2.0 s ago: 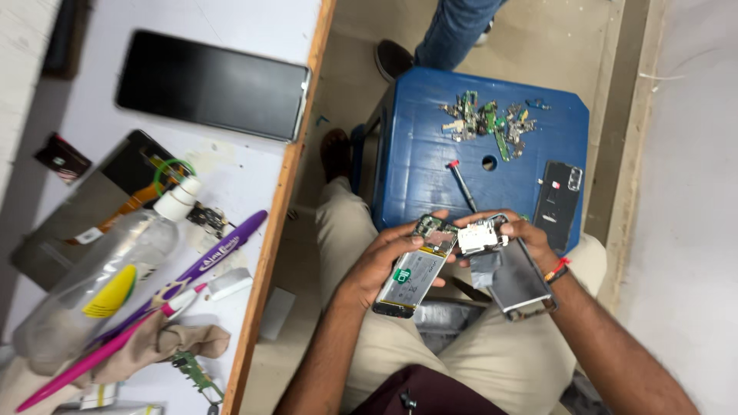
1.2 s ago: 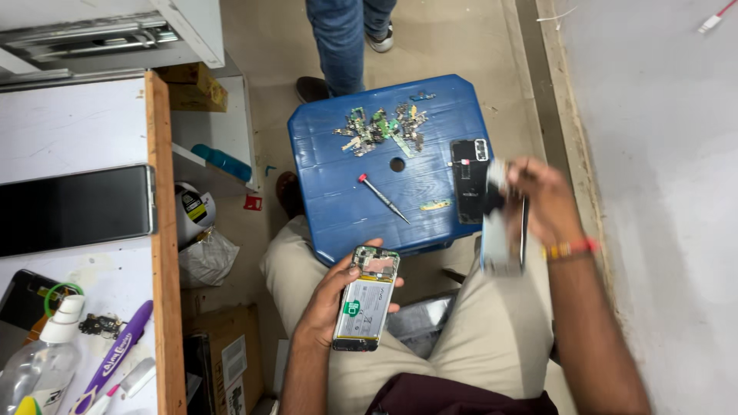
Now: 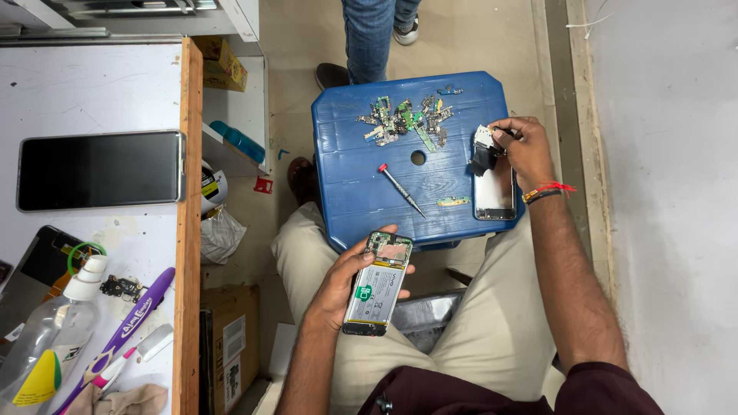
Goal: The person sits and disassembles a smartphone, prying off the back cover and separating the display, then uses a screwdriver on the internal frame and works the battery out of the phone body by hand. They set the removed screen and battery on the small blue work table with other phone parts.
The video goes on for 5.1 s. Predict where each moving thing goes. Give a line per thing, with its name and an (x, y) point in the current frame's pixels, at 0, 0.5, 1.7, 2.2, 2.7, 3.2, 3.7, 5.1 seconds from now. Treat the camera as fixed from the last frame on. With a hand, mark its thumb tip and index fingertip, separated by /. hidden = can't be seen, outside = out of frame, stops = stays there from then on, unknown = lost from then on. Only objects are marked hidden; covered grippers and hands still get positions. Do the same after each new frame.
left hand: (372, 256)/(393, 229) (371, 255)/(394, 226) (367, 241)/(392, 220) (368, 241)/(394, 219) (367, 241)/(392, 218) (359, 238)/(388, 215) (351, 248)/(386, 221) (364, 270)/(389, 233)
right hand: (487, 126)/(483, 118) (510, 143)/(512, 127) (481, 174)/(477, 157) (479, 170)/(478, 155) (471, 163)/(474, 158) (473, 168)/(475, 163) (406, 263)/(414, 229) (402, 267)/(407, 253)

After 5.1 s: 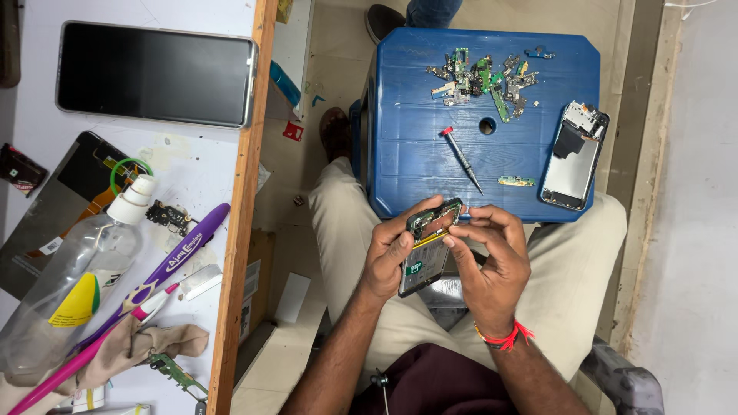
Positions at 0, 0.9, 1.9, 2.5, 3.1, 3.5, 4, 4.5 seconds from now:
left hand: (408, 237)/(436, 202) (405, 232)/(435, 198) (404, 224)/(436, 193) (410, 218)/(439, 190) (395, 215)/(431, 186) (396, 216)/(433, 187) (404, 217)/(436, 189) (406, 220)/(439, 195)
right hand: (446, 241)/(455, 227) (446, 239)/(454, 226) (451, 237)/(450, 231) (460, 232)/(452, 230) (447, 236)/(456, 222) (445, 236)/(455, 222) (448, 237)/(453, 224) (459, 227)/(465, 205)

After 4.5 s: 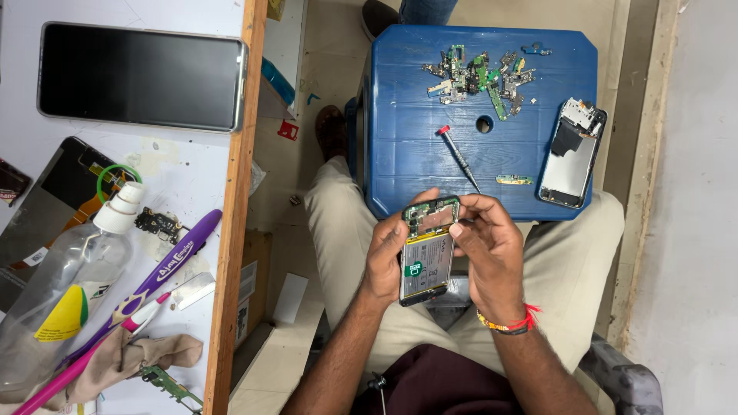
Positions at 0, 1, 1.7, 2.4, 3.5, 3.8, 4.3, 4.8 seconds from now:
opened phone body with silver battery: (428, 250) (432, 252) (429, 249) (425, 246) (411, 238) (469, 221) (466, 243) (456, 230)
left hand: (402, 221)/(435, 195) (406, 221)/(438, 193) (411, 219)/(439, 190) (386, 208)/(428, 179) (377, 228)/(390, 184) (390, 230)/(403, 188) (458, 245)/(461, 212) (438, 238)/(446, 221)
right hand: (456, 227)/(461, 204) (455, 226)/(467, 194) (431, 240)/(436, 228) (452, 245)/(456, 229) (440, 267)/(444, 241) (513, 219)/(525, 195) (491, 212)/(489, 183) (473, 251)/(465, 226)

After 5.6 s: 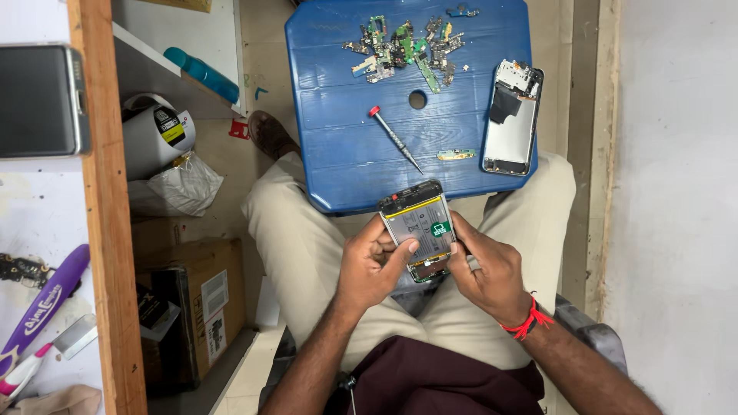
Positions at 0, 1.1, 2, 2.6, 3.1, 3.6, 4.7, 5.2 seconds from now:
opened phone body with silver battery: (420, 232) (420, 239) (427, 243) (440, 249) (440, 248) (436, 245) (436, 252) (442, 253)
left hand: (413, 242)/(412, 215) (416, 250)/(416, 225) (419, 248)/(423, 222) (431, 262)/(431, 233) (433, 260)/(432, 234) (429, 255)/(427, 231) (425, 257)/(430, 229) (432, 264)/(435, 235)
right hand: (452, 243)/(448, 207) (453, 252)/(455, 223) (451, 260)/(455, 225) (458, 242)/(469, 211) (467, 243)/(469, 209) (460, 240)/(469, 235) (474, 248)/(491, 241) (461, 249)/(480, 221)

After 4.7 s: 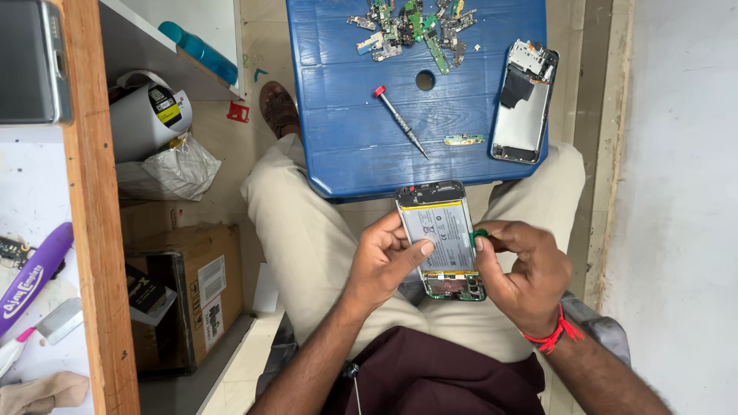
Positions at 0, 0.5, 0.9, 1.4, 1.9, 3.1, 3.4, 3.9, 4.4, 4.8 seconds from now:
opened phone body with silver battery: (442, 240) (447, 241) (451, 247) (451, 252) (455, 255) (456, 262) (462, 254) stops
left hand: (430, 245)/(436, 216) (437, 252)/(440, 222) (440, 259)/(444, 231) (441, 262)/(444, 234) (443, 266)/(448, 237) (445, 267)/(452, 239) (453, 276)/(449, 248) (455, 278)/(449, 257) (454, 278)/(450, 251) (452, 276)/(450, 248)
right hand: (481, 236)/(499, 229) (468, 237)/(488, 208) (473, 238)/(485, 211) (473, 243)/(487, 216) (481, 239)/(489, 219) (489, 243)/(495, 225) (489, 237)/(497, 223) (490, 236)/(494, 224) (489, 236)/(492, 223) (491, 235)/(488, 220)

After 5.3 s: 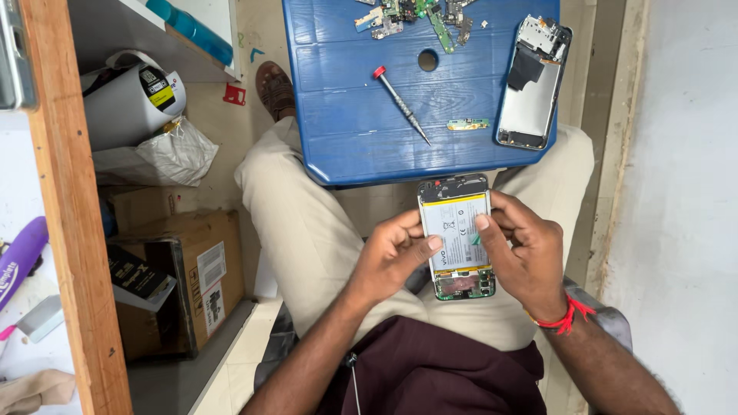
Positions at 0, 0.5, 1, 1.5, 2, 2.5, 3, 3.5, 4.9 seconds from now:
opened phone body with silver battery: (457, 236) (455, 236) (463, 232) (462, 234) (460, 237) (460, 235) (461, 235) (468, 237) (426, 244)
left hand: (439, 240)/(451, 215) (437, 250)/(449, 220) (441, 257)/(448, 220) (444, 261)/(456, 226) (441, 268)/(457, 231) (445, 268)/(458, 234) (440, 272)/(457, 236) (443, 270)/(458, 235) (383, 209)/(455, 209)
right hand: (478, 217)/(478, 190) (473, 220)/(475, 195) (483, 217)/(488, 194) (482, 220)/(491, 193) (479, 221)/(486, 195) (480, 218)/(485, 193) (482, 217)/(482, 194) (494, 217)/(490, 193) (453, 242)/(453, 222)

